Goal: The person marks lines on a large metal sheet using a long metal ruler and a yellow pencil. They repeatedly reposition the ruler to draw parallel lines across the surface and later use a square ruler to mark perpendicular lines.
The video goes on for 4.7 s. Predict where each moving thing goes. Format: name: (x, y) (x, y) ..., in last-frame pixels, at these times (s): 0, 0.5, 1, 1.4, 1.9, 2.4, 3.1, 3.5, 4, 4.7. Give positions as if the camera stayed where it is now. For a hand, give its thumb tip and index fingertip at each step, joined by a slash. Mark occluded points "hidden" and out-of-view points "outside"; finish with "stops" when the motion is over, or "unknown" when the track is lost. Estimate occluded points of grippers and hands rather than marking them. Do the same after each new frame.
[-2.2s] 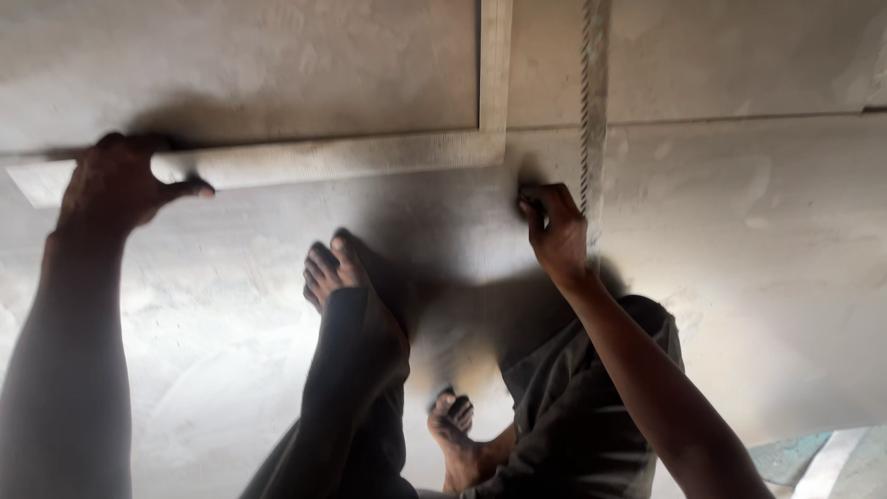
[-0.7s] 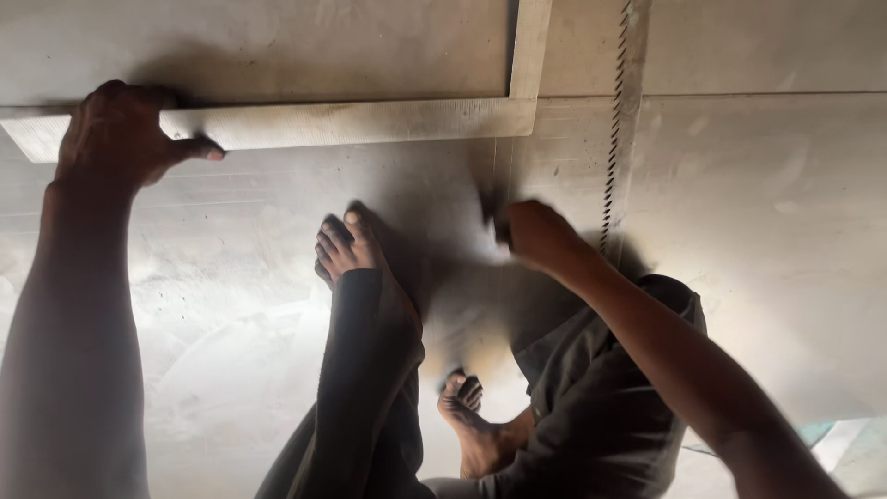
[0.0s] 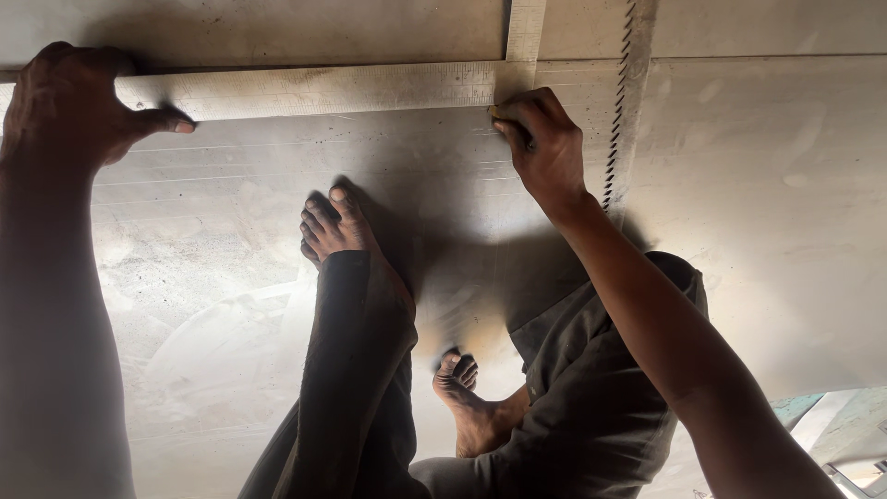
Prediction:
metal L-shaped square ruler: (353, 89) (346, 89) (352, 89) (347, 86) (343, 86) (345, 87) (345, 86) (346, 83) (350, 82) (332, 92)
yellow marking tool: (499, 116) (491, 138) (476, 118) (475, 198) (474, 114) (474, 202) (445, 112) (451, 122) (429, 110) (479, 212)
left hand: (190, 131)/(131, 82) (196, 133)/(137, 69) (193, 132)/(130, 77) (198, 132)/(134, 68) (196, 131)/(130, 77) (196, 132)/(138, 77) (193, 128)/(130, 77) (195, 129)/(131, 69) (194, 128)/(133, 72) (188, 148)/(138, 114)
right hand: (498, 121)/(504, 113) (480, 158)/(485, 143) (470, 126)/(477, 113) (484, 155)/(488, 155) (468, 121)/(473, 110) (469, 198)/(467, 189) (442, 122)/(449, 109) (453, 158)/(459, 154) (425, 116)/(432, 103) (472, 221)/(473, 216)

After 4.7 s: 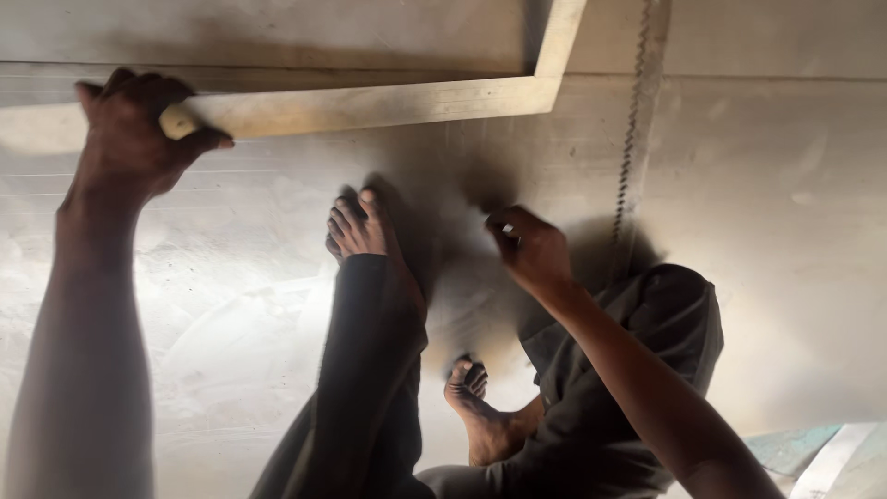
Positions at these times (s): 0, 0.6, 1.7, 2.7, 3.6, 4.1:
metal L-shaped square ruler: (367, 107) (379, 178) stops
yellow marking tool: (499, 225) (560, 219) (509, 207) (486, 207) (468, 208) (467, 207)
left hand: (232, 149)/(191, 114) (265, 202)/(228, 170) (258, 212)/(219, 183) (260, 210)/(228, 180) (266, 208)/(234, 178) (268, 207)/(234, 178)
right hand: (492, 233)/(493, 227) (554, 225)/(560, 214) (508, 214)/(512, 209) (487, 216)/(489, 210) (469, 214)/(470, 205) (469, 213)/(470, 208)

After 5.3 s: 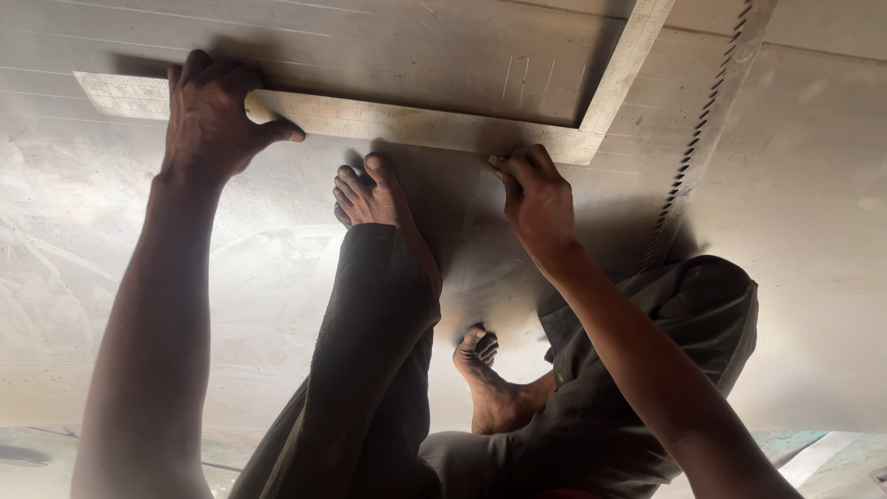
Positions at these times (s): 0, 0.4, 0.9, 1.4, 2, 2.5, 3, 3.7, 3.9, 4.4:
metal L-shaped square ruler: (420, 128) (367, 138) (383, 161) (377, 164) (378, 162) (383, 160) (353, 153) stops
yellow marking tool: (498, 162) (533, 239) (588, 194) (591, 87) (544, 187) (533, 204) (561, 182) (557, 64) (547, 49) (553, 30)
left hand: (299, 137)/(263, 102) (259, 138)/(222, 113) (307, 156)/(272, 137) (303, 156)/(262, 138) (304, 154)/(264, 137) (306, 155)/(270, 136) (280, 152)/(244, 137) (285, 153)/(245, 134) (284, 154)/(246, 140) (286, 151)/(244, 132)
right hand: (502, 171)/(504, 164) (515, 241)/(520, 236) (597, 204)/(598, 196) (587, 112)/(607, 86) (557, 198)/(557, 165) (541, 216)/(540, 189) (569, 198)/(571, 190) (552, 92)/(573, 42) (542, 87)/(558, 41) (550, 78)/(563, 29)

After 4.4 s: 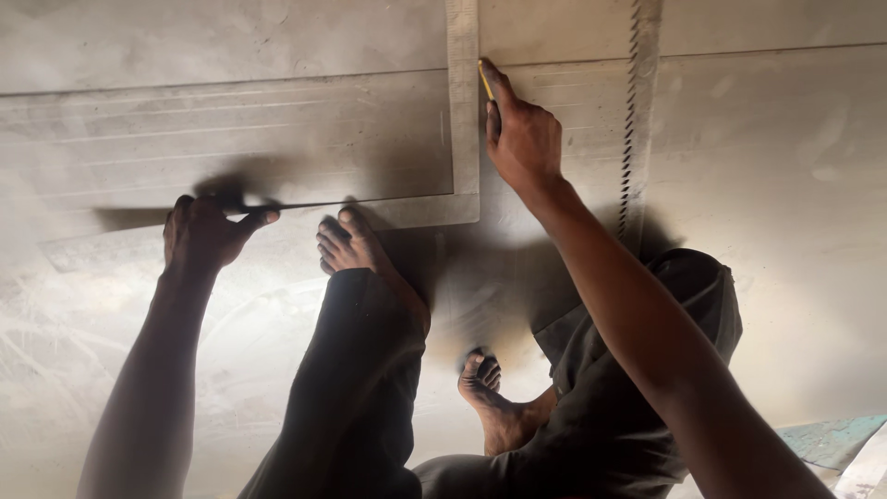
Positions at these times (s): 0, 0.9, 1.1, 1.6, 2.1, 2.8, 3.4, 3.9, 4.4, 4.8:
metal L-shaped square ruler: (337, 212) (321, 217) (320, 218) (319, 219) (319, 219) (309, 218) (310, 215) (414, 245) (429, 239) (446, 237)
yellow marking tool: (486, 83) (500, 195) (484, 158) (466, 219) (469, 229) (469, 106) (526, 151) (559, 101) (526, 201) (547, 192)
left hand: (280, 219)/(243, 208) (260, 221)/(227, 210) (261, 222)/(227, 210) (263, 219)/(225, 210) (259, 221)/(229, 212) (250, 222)/(212, 213) (250, 218)/(218, 208) (348, 278)/(330, 275) (371, 300)/(357, 314) (392, 303)/(380, 318)
right hand: (493, 122)/(494, 81) (503, 210)/(506, 193) (489, 181)/(492, 155) (476, 223)/(466, 191) (479, 248)/(471, 215) (472, 132)/(479, 91) (521, 171)/(524, 150) (565, 115)/(570, 108) (536, 207)/(535, 187) (554, 200)/(551, 183)

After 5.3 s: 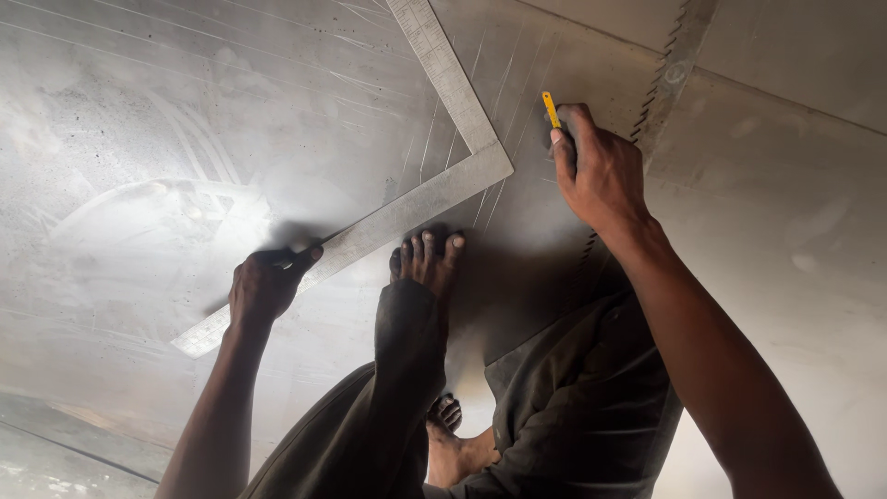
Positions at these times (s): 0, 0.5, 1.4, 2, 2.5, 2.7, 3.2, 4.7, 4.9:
metal L-shaped square ruler: (405, 212) (404, 214) (404, 217) (402, 217) (400, 217) (395, 225) stops
yellow marking tool: (552, 112) (553, 113) (520, 159) (521, 167) (522, 170) (570, 145) (591, 157) (526, 149) (482, 130)
left hand: (320, 254)/(299, 266) (320, 252)/(292, 258) (319, 253)/(295, 259) (322, 251)/(298, 261) (321, 252)/(299, 264) (313, 263)/(299, 267) (316, 274)/(304, 279) (313, 266)/(300, 270) (315, 266)/(295, 274)
right hand: (554, 134)/(562, 120) (554, 135)/(561, 121) (534, 177)/(507, 138) (537, 188)/(518, 149) (537, 191)/(521, 156) (563, 174)/(565, 153) (581, 167)/(583, 164) (534, 170)/(537, 147) (511, 165)/(497, 130)

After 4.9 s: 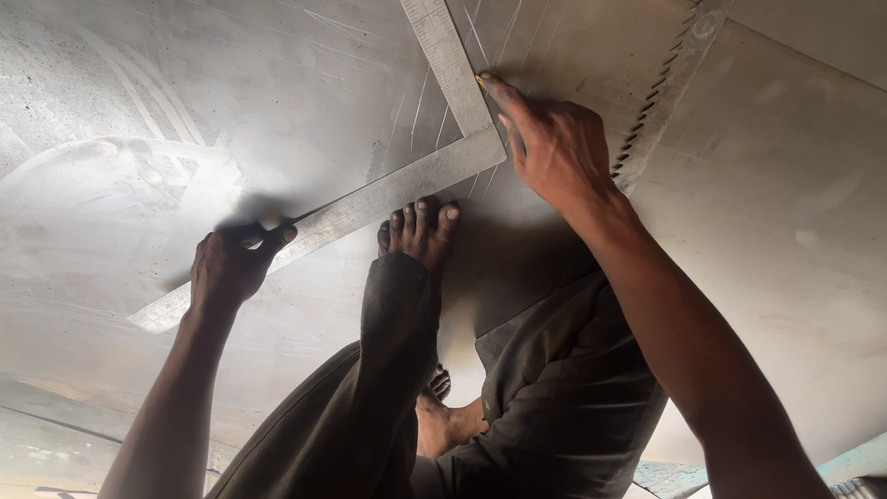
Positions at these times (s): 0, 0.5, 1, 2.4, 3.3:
metal L-shaped square ruler: (385, 194) (386, 195) (384, 197) (372, 187) (231, 238)
yellow marking tool: (482, 83) (489, 96) (565, 121) (565, 153) (517, 251)
left hand: (296, 233)/(275, 241) (298, 230)/(274, 242) (296, 232)/(282, 237) (279, 224)/(263, 234) (140, 292)/(98, 276)
right hand: (512, 125)/(499, 83) (509, 131)/(498, 94) (564, 121)/(554, 95) (581, 186)/(589, 161) (517, 248)/(508, 231)

